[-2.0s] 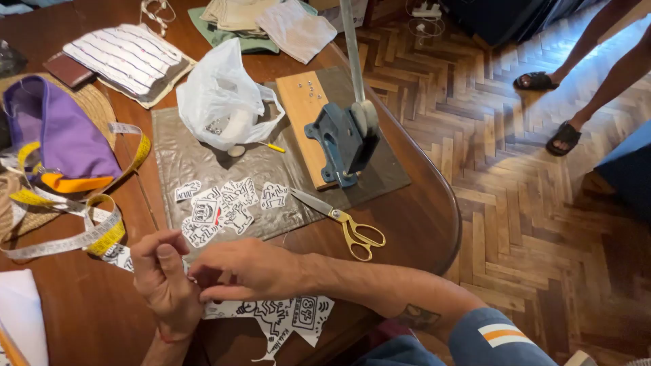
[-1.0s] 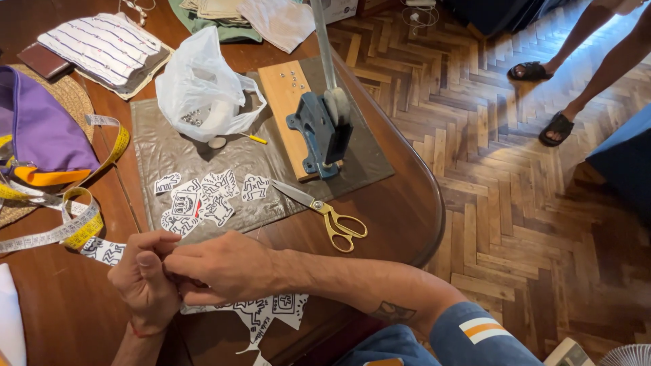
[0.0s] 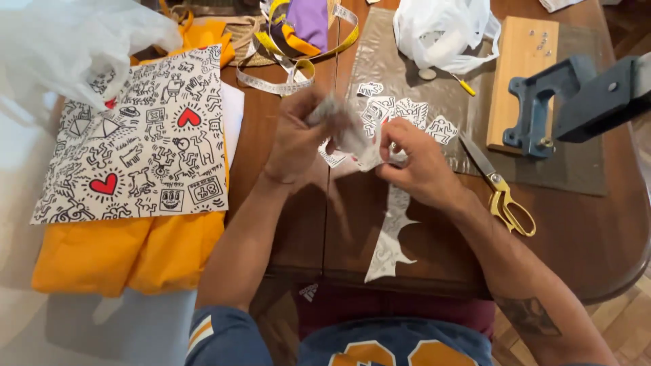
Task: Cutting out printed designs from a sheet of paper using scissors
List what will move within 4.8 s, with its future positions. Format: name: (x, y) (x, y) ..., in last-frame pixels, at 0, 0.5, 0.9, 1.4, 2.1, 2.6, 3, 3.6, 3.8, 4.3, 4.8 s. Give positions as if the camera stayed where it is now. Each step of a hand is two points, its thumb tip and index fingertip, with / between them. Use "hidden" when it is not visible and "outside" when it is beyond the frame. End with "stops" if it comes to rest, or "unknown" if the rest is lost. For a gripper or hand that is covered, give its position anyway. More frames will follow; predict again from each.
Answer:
gold-handled scissors: (497, 183) (497, 183) (497, 183) (497, 183) (497, 183) (495, 188) (497, 189) (543, 209) (595, 237) (507, 272) (469, 285)
jagged doodle-printed sheet remnant: (368, 153) (436, 131) (413, 133) (409, 131) (411, 151) (409, 140) (388, 134) (252, 151) (325, 187) (412, 219) (410, 187)
left hand: (348, 118)/(340, 115) (352, 201)/(336, 195) (401, 150)/(404, 142) (372, 121)/(391, 111) (390, 140)/(400, 151) (392, 149)/(401, 136) (384, 141)/(387, 109) (237, 174)/(235, 146) (328, 192)/(325, 167) (421, 212)/(420, 204) (415, 181)/(405, 172)
right hand: (372, 169)/(386, 158) (461, 106)/(472, 109) (408, 123)/(422, 118) (447, 133)/(481, 65) (467, 127)/(486, 93) (499, 219)/(500, 200) (511, 236)/(519, 214) (523, 244)/(562, 218) (543, 261)/(562, 239) (460, 300)/(468, 298) (429, 302)/(449, 302)

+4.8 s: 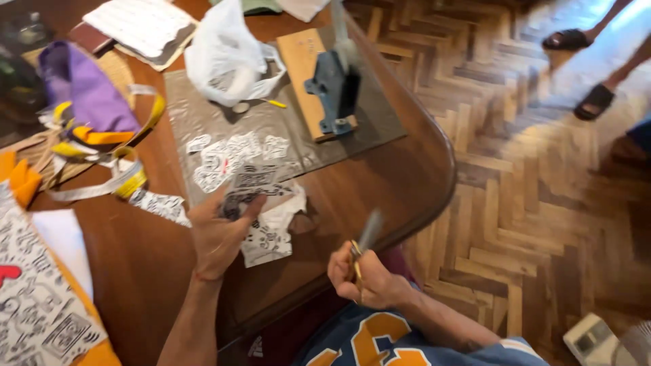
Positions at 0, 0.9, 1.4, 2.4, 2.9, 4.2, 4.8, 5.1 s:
gold-handled scissors: (359, 249) (345, 242) (343, 244) (344, 237) (341, 243) (285, 270) (271, 235) (276, 232)
jagged doodle-printed sheet remnant: (262, 203) (260, 204) (260, 203) (250, 200) (250, 199) (241, 192) stops
left hand: (261, 196)/(252, 193) (269, 190)/(257, 195) (266, 195)/(255, 196) (264, 187)/(251, 189) (266, 188)/(253, 188) (247, 190)/(237, 193) (254, 199)/(246, 183) (253, 198)/(246, 184)
right hand: (334, 284)/(348, 274) (327, 273)/(335, 266) (327, 275)/(337, 267) (327, 273)/(334, 267) (328, 278)/(332, 270) (310, 295)/(307, 303) (287, 266)/(299, 263) (291, 265)/(302, 260)

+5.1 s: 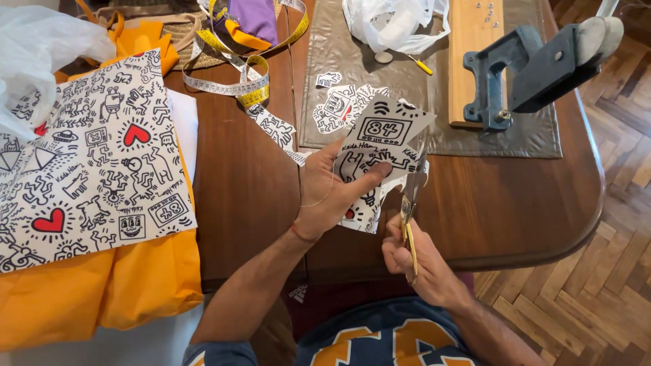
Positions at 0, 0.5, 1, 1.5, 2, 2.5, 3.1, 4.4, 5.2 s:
gold-handled scissors: (408, 213) (410, 214) (420, 223) (421, 230) (422, 238) (422, 242) (422, 237) (426, 247) (429, 257)
jagged doodle-printed sheet remnant: (381, 158) (379, 156) (374, 168) (369, 175) (373, 187) (369, 192) (386, 188) (373, 210) (370, 221)
left hand: (389, 167)/(383, 148) (387, 169)/(379, 146) (379, 182)/(372, 149) (369, 189)/(367, 151) (371, 202)/(372, 162) (370, 207)/(373, 170) (394, 206)/(395, 161) (367, 224)/(385, 178) (362, 243)/(390, 189)
right hand: (400, 251)/(397, 246) (402, 257)/(404, 252) (419, 267)/(431, 263) (424, 277)/(436, 272) (431, 288)/(439, 276) (429, 289)/(436, 280) (427, 284)/(430, 276) (437, 298)/(442, 286) (442, 301)/(453, 294)

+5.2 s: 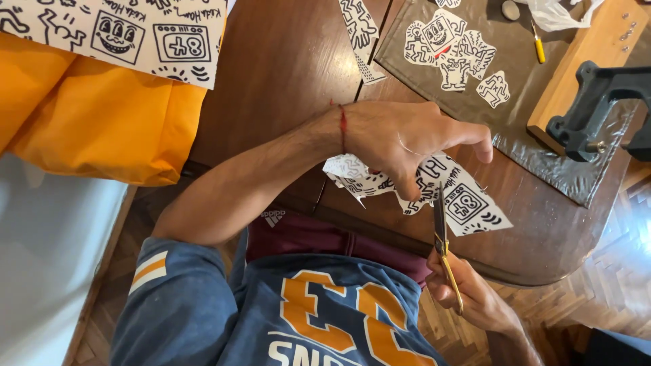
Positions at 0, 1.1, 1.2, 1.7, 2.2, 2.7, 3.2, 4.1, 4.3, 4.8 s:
gold-handled scissors: (440, 242) (524, 204) (529, 198) (463, 201) (466, 204) (466, 210) (465, 212) (468, 224) stops
jagged doodle-printed sheet remnant: (435, 188) (576, 134) (595, 120) (546, 114) (544, 123) (545, 128) (552, 135) (540, 148) (539, 148) (533, 151)
left hand: (415, 207)/(481, 165) (504, 158)/(467, 164) (524, 205)/(490, 192) (522, 135)/(480, 139) (522, 152)/(482, 166) (528, 156)/(481, 172) (528, 163)/(488, 169) (514, 168)/(464, 169) (516, 167)/(466, 171) (508, 168)/(466, 167)
right hand: (444, 290)/(440, 282) (515, 262)/(472, 246) (518, 258)/(470, 250) (450, 254)/(433, 238) (450, 256)/(434, 241) (452, 262)/(440, 246) (457, 266)/(437, 250) (453, 265)/(460, 264) (450, 263)/(457, 263) (458, 272)/(453, 262)

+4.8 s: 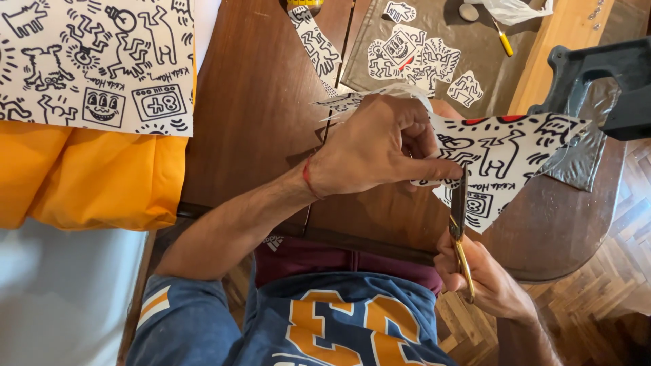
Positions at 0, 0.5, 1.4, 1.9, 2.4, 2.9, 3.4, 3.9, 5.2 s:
gold-handled scissors: (457, 227) (451, 222) (445, 221) (453, 229) (458, 227) (454, 226) (448, 222) (453, 226) (454, 241)
jagged doodle-printed sheet remnant: (483, 158) (483, 145) (484, 143) (498, 147) (492, 156) (493, 154) (494, 151) (492, 159) (471, 178)
left hand: (462, 177)/(427, 180) (477, 170)/(465, 154) (479, 174)/(467, 162) (475, 162)/(441, 174) (469, 177)/(431, 180) (476, 172)/(435, 186) (479, 175)/(442, 188) (474, 177)/(432, 185) (445, 187)/(416, 179)
right hand: (452, 279)/(452, 268) (444, 276)/(430, 258) (433, 274)/(422, 258) (439, 275)/(435, 264) (456, 281)/(441, 264) (446, 277)/(437, 264) (432, 265)/(429, 257) (446, 275)/(431, 260) (444, 285)/(453, 281)

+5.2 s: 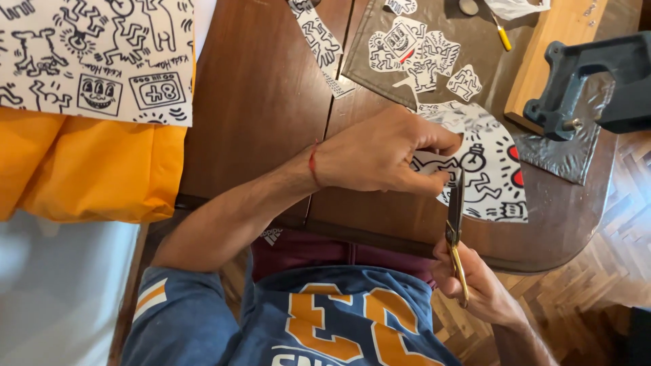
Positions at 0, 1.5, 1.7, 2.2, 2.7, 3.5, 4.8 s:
gold-handled scissors: (452, 233) (444, 225) (439, 224) (439, 222) (441, 224) (450, 213) (495, 268)
jagged doodle-printed sheet remnant: (473, 168) (484, 177) (474, 178) (467, 181) (464, 181) (473, 158) (473, 158)
small cut-out doodle figure: hidden hidden hidden hidden hidden (450, 127) (424, 138)
left hand: (448, 177)/(419, 169) (483, 166)/(468, 170) (476, 170)/(470, 169) (470, 172)/(463, 165) (460, 178)/(460, 171) (446, 151)/(434, 148) (438, 152)/(438, 117)
right hand: (443, 276)/(450, 272) (427, 266)/(429, 260) (430, 271)/(418, 258) (436, 270)/(419, 255) (437, 275)/(422, 258) (451, 247)/(438, 253) (550, 319)/(468, 301)

